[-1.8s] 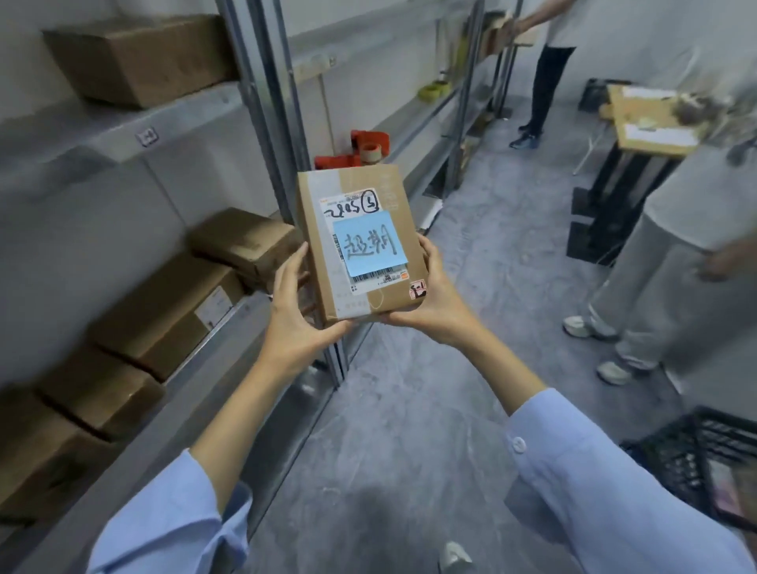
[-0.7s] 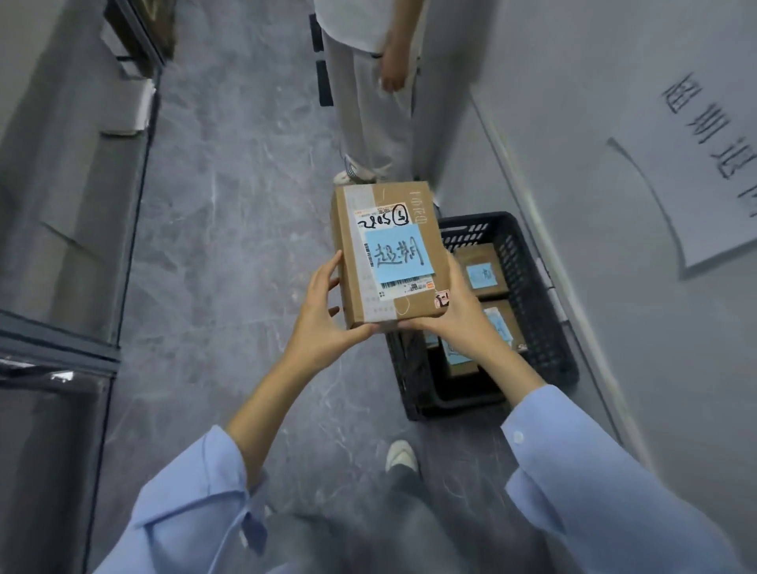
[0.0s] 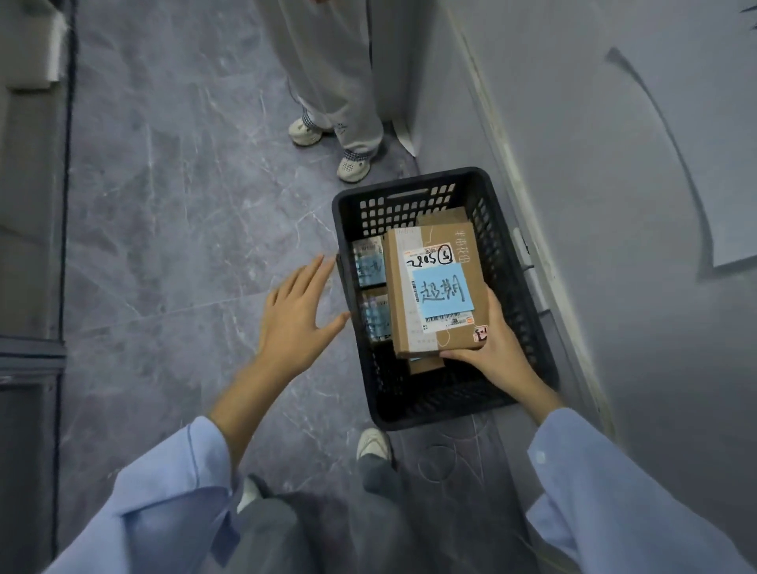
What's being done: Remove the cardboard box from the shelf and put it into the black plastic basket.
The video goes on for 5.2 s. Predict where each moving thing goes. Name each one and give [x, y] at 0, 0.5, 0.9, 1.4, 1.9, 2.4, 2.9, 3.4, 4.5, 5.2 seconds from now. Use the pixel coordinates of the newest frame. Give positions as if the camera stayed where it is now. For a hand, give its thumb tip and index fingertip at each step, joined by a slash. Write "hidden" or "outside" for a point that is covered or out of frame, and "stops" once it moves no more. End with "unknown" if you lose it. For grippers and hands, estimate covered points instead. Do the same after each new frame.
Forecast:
cardboard box with white tape and blue note: [436, 288] [391, 254] [384, 251] [381, 252] [335, 245] hidden hidden hidden hidden hidden
left hand: [347, 307]/[328, 253] [338, 284]/[319, 243] [339, 286]/[319, 249] [329, 288]/[307, 249] [106, 271]/[46, 231] unknown
right hand: [439, 355]/[471, 283] [397, 310]/[424, 252] [389, 302]/[415, 249] [396, 289]/[413, 244] [189, 243]/[197, 192] unknown

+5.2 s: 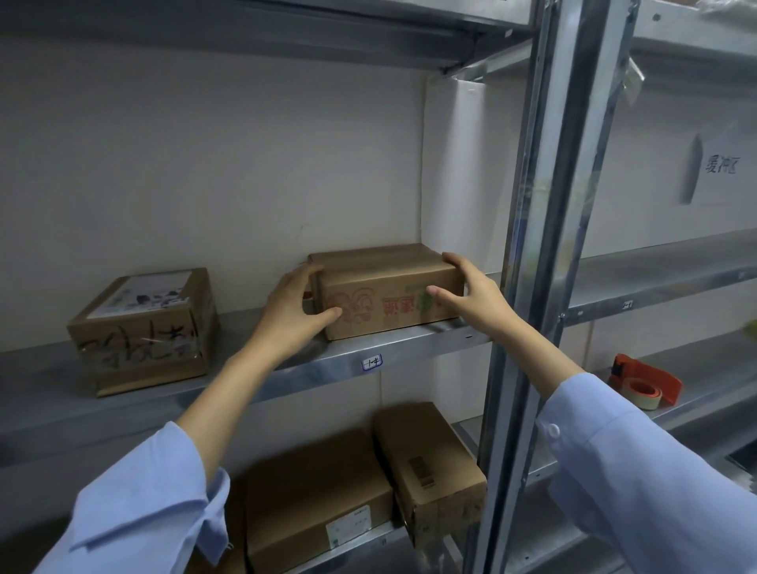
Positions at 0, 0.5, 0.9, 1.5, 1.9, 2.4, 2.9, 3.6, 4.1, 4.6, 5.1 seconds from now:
cardboard box with red and green print: [386, 290] [383, 282] [380, 257] [381, 251] [386, 258] [396, 268] [399, 288] stops
left hand: [338, 308]/[326, 267] [338, 305]/[319, 269] [335, 304]/[306, 248] [335, 294]/[296, 224] [339, 292]/[307, 252] [345, 306]/[320, 256] [358, 315]/[337, 272] [343, 294]/[322, 253] [336, 309]/[316, 258] [393, 396]/[370, 344] [422, 504]/[399, 456]
right hand: [428, 288]/[443, 254] [429, 284]/[444, 262] [424, 288]/[454, 234] [414, 287]/[443, 235] [430, 277]/[457, 248] [438, 302]/[465, 242] [432, 306]/[464, 254] [426, 266]/[450, 222] [414, 276]/[435, 234] [456, 379]/[469, 329] [468, 476]/[475, 430]

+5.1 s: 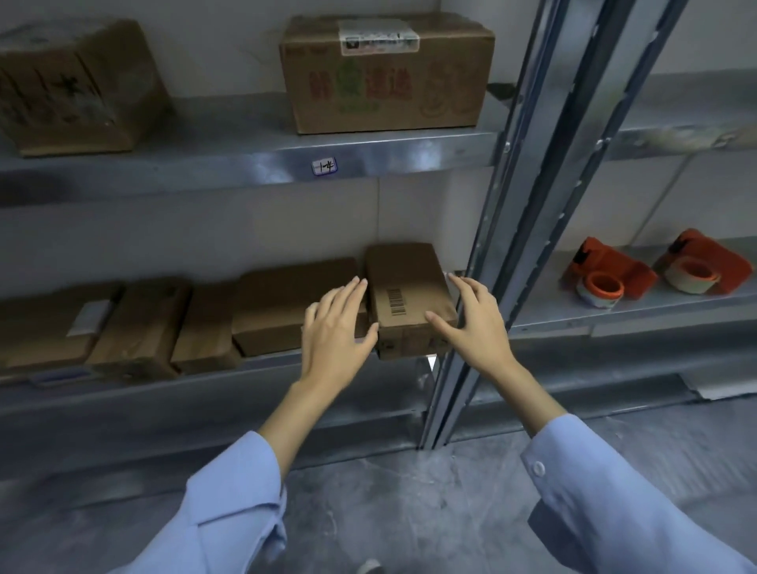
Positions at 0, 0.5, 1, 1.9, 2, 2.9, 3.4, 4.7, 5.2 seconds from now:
cardboard box with printed barcode and white label: [409, 298] [408, 293] [407, 293] [407, 276] [404, 272] [418, 275] [423, 277] [407, 298] [404, 291]
left hand: [373, 323]/[361, 280] [394, 338]/[371, 293] [395, 331]/[369, 288] [396, 327]/[368, 277] [396, 324]/[365, 276] [396, 322]/[357, 264] [400, 328]/[365, 285] [392, 341]/[371, 303] [380, 326]/[363, 290]
right hand: [427, 309]/[452, 271] [429, 329]/[448, 298] [429, 329]/[447, 298] [420, 329]/[448, 281] [419, 326]/[446, 283] [421, 304]/[462, 251] [452, 294]/[467, 277] [427, 346]/[449, 307] [427, 324]/[440, 290]

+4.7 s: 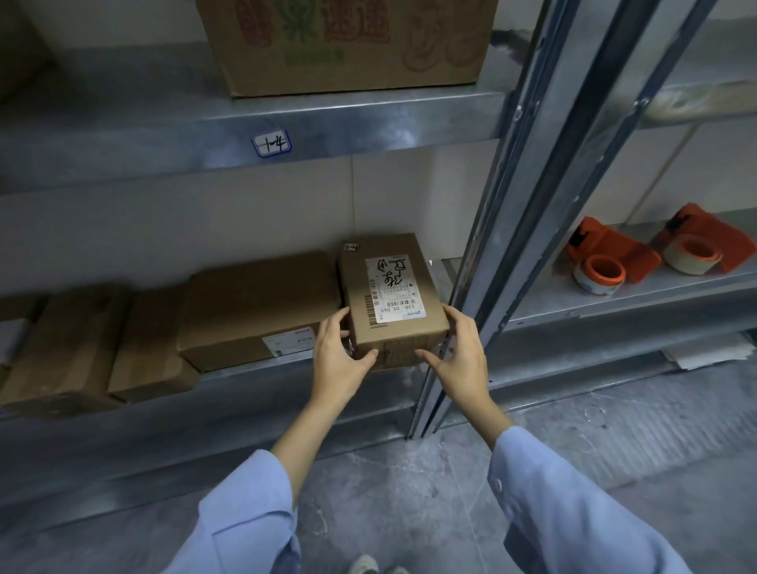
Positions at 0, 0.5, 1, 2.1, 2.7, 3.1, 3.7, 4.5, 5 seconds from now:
wide cardboard box with blue note and red sticker: [258, 310] [258, 310] [258, 310] [251, 295] [234, 277] [228, 273] [228, 280] [207, 290] [238, 320]
left hand: [376, 351]/[349, 307] [361, 334]/[339, 293] [242, 339]/[196, 299] [216, 335]/[170, 281] [191, 326]/[138, 281] [182, 329]/[121, 281] [170, 336]/[117, 304] [166, 358]/[86, 304] [189, 388]/[126, 324]
right hand: [417, 353]/[440, 307] [416, 329]/[430, 290] [291, 322]/[305, 266] [292, 327]/[316, 253] [286, 300]/[327, 244] [272, 300]/[325, 240] [276, 299]/[329, 255] [266, 338]/[310, 251] [292, 378]/[338, 279]

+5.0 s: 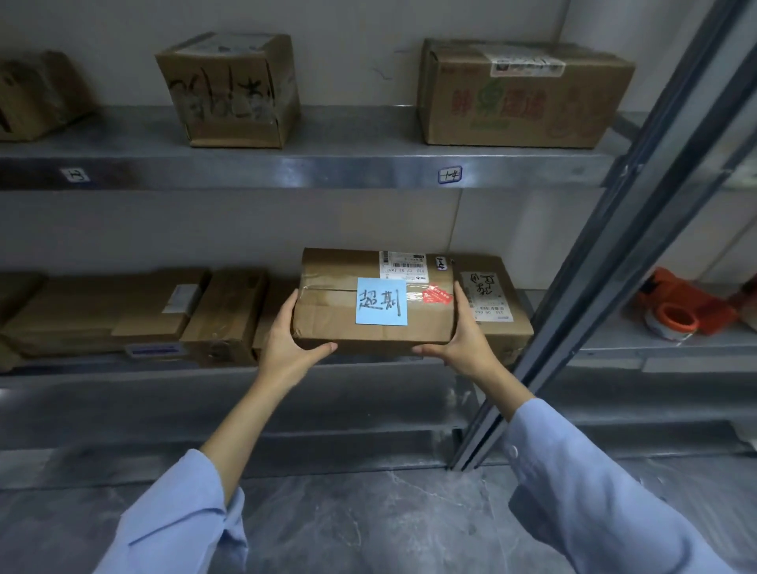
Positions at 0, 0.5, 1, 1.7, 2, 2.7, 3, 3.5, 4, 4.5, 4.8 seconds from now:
wide cardboard box with blue note and red sticker: [375, 301] [452, 377] outside hidden hidden hidden hidden hidden hidden hidden hidden
left hand: [335, 345]/[298, 290] [390, 398]/[387, 326] outside/[577, 562] outside unknown
right hand: [412, 351]/[452, 282] [469, 455]/[561, 400] outside unknown

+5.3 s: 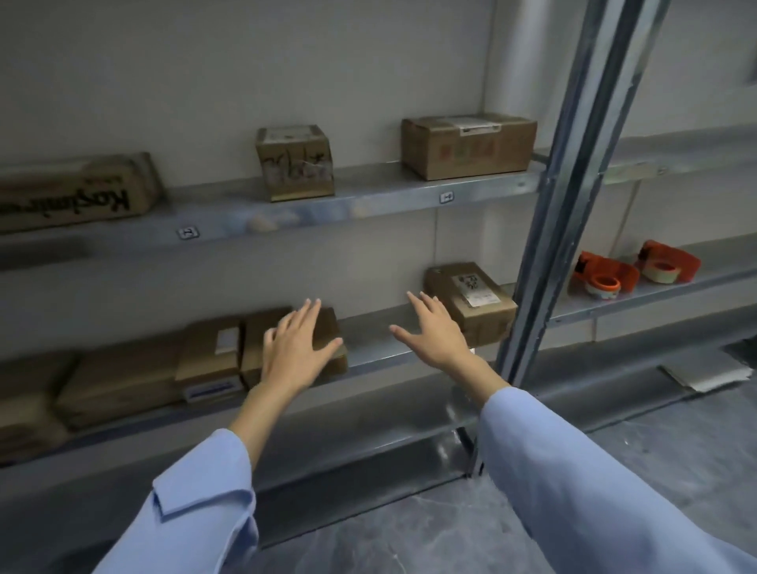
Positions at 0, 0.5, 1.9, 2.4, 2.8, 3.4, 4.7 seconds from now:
small narrow taped cardboard box: [329, 341] [329, 341] [330, 326] [334, 315] [337, 319] [332, 329] [330, 315]
left hand: [338, 334]/[315, 294] [339, 354]/[310, 325] [343, 357]/[308, 334] [339, 341]/[310, 319] [341, 345]/[313, 326] [334, 366]/[314, 340] [272, 362]/[243, 342]
right hand: [391, 323]/[410, 288] [344, 340]/[352, 305] [349, 355]/[349, 319] [342, 339]/[350, 305] [342, 338]/[353, 311] [350, 359]/[352, 329] [294, 351]/[299, 316]

